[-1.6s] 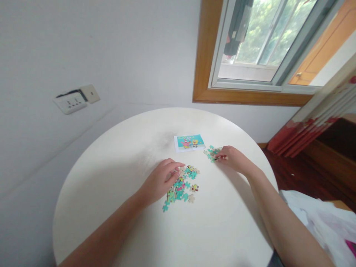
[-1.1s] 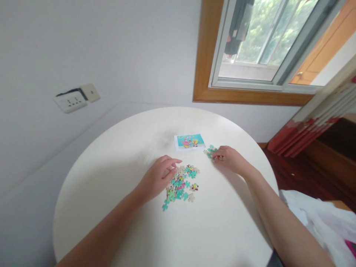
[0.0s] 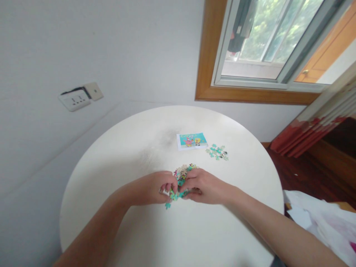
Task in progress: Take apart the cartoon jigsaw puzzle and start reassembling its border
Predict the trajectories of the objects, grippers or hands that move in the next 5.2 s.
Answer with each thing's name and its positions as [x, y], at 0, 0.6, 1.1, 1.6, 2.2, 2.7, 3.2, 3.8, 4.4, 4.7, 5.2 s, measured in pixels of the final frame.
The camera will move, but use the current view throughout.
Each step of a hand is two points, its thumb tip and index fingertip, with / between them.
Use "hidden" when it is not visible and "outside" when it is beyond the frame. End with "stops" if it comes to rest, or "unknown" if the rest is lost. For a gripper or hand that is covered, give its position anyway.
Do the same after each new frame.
teal two-knob puzzle piece: [168, 205] [168, 205] [168, 205] [168, 205] [171, 201] [171, 197] [173, 193] [178, 188] stops
light green puzzle piece: [179, 194] [178, 183] [186, 171] [205, 152] [221, 142] [221, 146] [221, 146] [221, 146] [221, 146] hidden hidden
pale green puzzle piece: hidden hidden hidden hidden hidden hidden hidden [176, 176] [181, 176] [211, 142] [216, 141]
left hand: [168, 198]/[175, 195] [172, 185]/[175, 184] [183, 176]/[179, 180] [170, 204]/[173, 194] [173, 195]/[178, 195] [168, 175]/[171, 178] [165, 171]/[171, 172] [168, 178]/[173, 174] [175, 180]/[174, 181] [175, 179]/[176, 178] [173, 175]/[176, 173]
right hand: [185, 199]/[180, 196] [187, 189]/[181, 189] [186, 171]/[187, 174] [207, 149]/[208, 154] [221, 140]/[223, 143] [197, 167]/[193, 169] [178, 193]/[175, 190] [177, 182]/[180, 176] [182, 176]/[181, 176] [215, 141]/[214, 144] [218, 139]/[219, 141]

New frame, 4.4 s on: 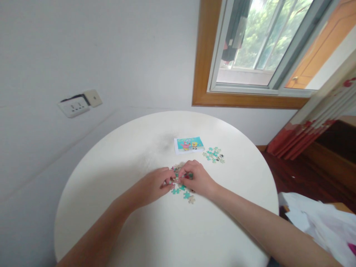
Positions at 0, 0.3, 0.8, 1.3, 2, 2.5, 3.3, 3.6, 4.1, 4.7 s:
pale green puzzle piece: [178, 179] [208, 146] [213, 144] [213, 145] [212, 147] [212, 147] [212, 147] [212, 147] hidden hidden
teal and beige puzzle piece: hidden hidden hidden hidden hidden [171, 173] [178, 169] [187, 163] [209, 144] [208, 143]
left hand: [172, 184]/[171, 185] [172, 183]/[174, 182] [171, 179]/[173, 177] [164, 179]/[168, 175] [164, 180]/[167, 177] [164, 181]/[169, 176] [174, 174]/[172, 177] [174, 174]/[176, 172] [172, 173]/[176, 171] [172, 172]/[176, 170]
right hand: [180, 180]/[179, 180] [211, 144]/[211, 147] [215, 142]/[215, 144] [194, 160]/[192, 161] [176, 185]/[171, 180] [176, 181]/[175, 180] [179, 171]/[180, 176] [187, 162]/[187, 164] [210, 144]/[210, 146] [212, 142]/[212, 144]

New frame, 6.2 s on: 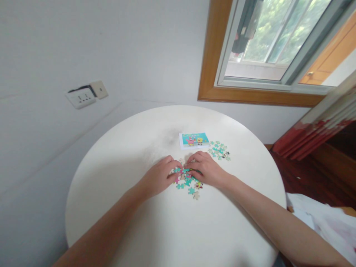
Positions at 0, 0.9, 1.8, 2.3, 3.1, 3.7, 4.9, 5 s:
teal edge puzzle piece: [185, 167] [207, 143] [220, 138] [222, 141] stops
left hand: [178, 173]/[181, 170] [180, 175]/[182, 170] [179, 176]/[182, 169] [172, 171]/[179, 167] [174, 172]/[180, 170] [177, 178]/[183, 177] [174, 179]/[179, 175] [175, 179]/[180, 174]
right hand: [190, 173]/[184, 169] [211, 143]/[210, 144] [222, 138]/[219, 140] [194, 169]/[188, 168] [191, 182]/[186, 178] [193, 180]/[191, 177] [181, 182]/[180, 176] [181, 182]/[181, 176]

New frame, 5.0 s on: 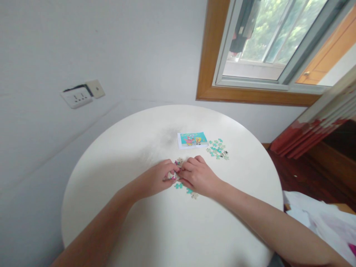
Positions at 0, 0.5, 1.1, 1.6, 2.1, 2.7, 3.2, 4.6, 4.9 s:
pale patterned puzzle piece: [177, 174] [193, 154] [226, 143] [225, 143] [225, 144] [225, 144] [225, 144] hidden hidden
teal and beige puzzle piece: hidden hidden hidden hidden hidden hidden [184, 159] [204, 143] [228, 144]
left hand: [173, 179]/[178, 174] [174, 173]/[179, 169] [176, 174]/[180, 170] [171, 166]/[176, 163] [164, 165]/[172, 161] [166, 166]/[176, 164] [166, 167]/[175, 163] [170, 167]/[177, 164] [170, 167]/[177, 165]
right hand: [179, 182]/[179, 176] [196, 155]/[194, 156] [227, 142]/[227, 145] [230, 145]/[226, 144] [201, 156]/[195, 154] [191, 168]/[181, 162] [191, 166]/[184, 161] [207, 144]/[205, 145] [229, 143]/[230, 147]

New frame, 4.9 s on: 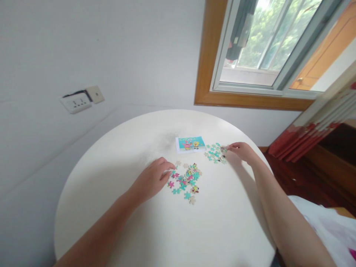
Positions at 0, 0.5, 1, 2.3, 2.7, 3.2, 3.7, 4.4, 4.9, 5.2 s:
left hand: [168, 172]/[175, 170] [168, 172]/[175, 170] [168, 172]/[175, 169] [172, 175]/[181, 170] [186, 182]/[194, 171] [177, 181]/[184, 172] [174, 177]/[179, 171] [168, 174]/[177, 172] [166, 172]/[178, 171] [166, 172]/[174, 175]
right hand: [227, 147]/[228, 151] [230, 150]/[230, 151] [228, 149]/[227, 149] [203, 168]/[195, 168] [203, 175]/[197, 175] [201, 169]/[195, 167] [197, 170]/[195, 169] [199, 167]/[192, 168] [195, 178]/[184, 178] [199, 174]/[189, 175]

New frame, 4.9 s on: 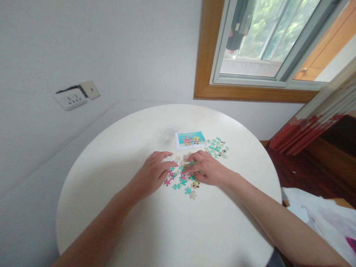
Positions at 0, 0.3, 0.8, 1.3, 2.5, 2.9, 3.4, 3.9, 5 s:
teal patterned puzzle piece: hidden hidden hidden [180, 169] [195, 157] [218, 144] stops
left hand: [166, 168]/[178, 166] [165, 168]/[174, 170] [161, 169]/[166, 168] [169, 177]/[172, 170] [166, 175]/[170, 170] [166, 174]/[171, 169] [160, 172]/[163, 169] [165, 175]/[167, 175] [165, 175]/[167, 172]
right hand: [195, 174]/[184, 174] [200, 170]/[189, 170] [195, 169]/[187, 168] [184, 174]/[181, 173] [197, 156]/[195, 158] [218, 146]/[218, 148] [214, 145]/[212, 145] [184, 177]/[177, 177] [174, 180]/[171, 175]

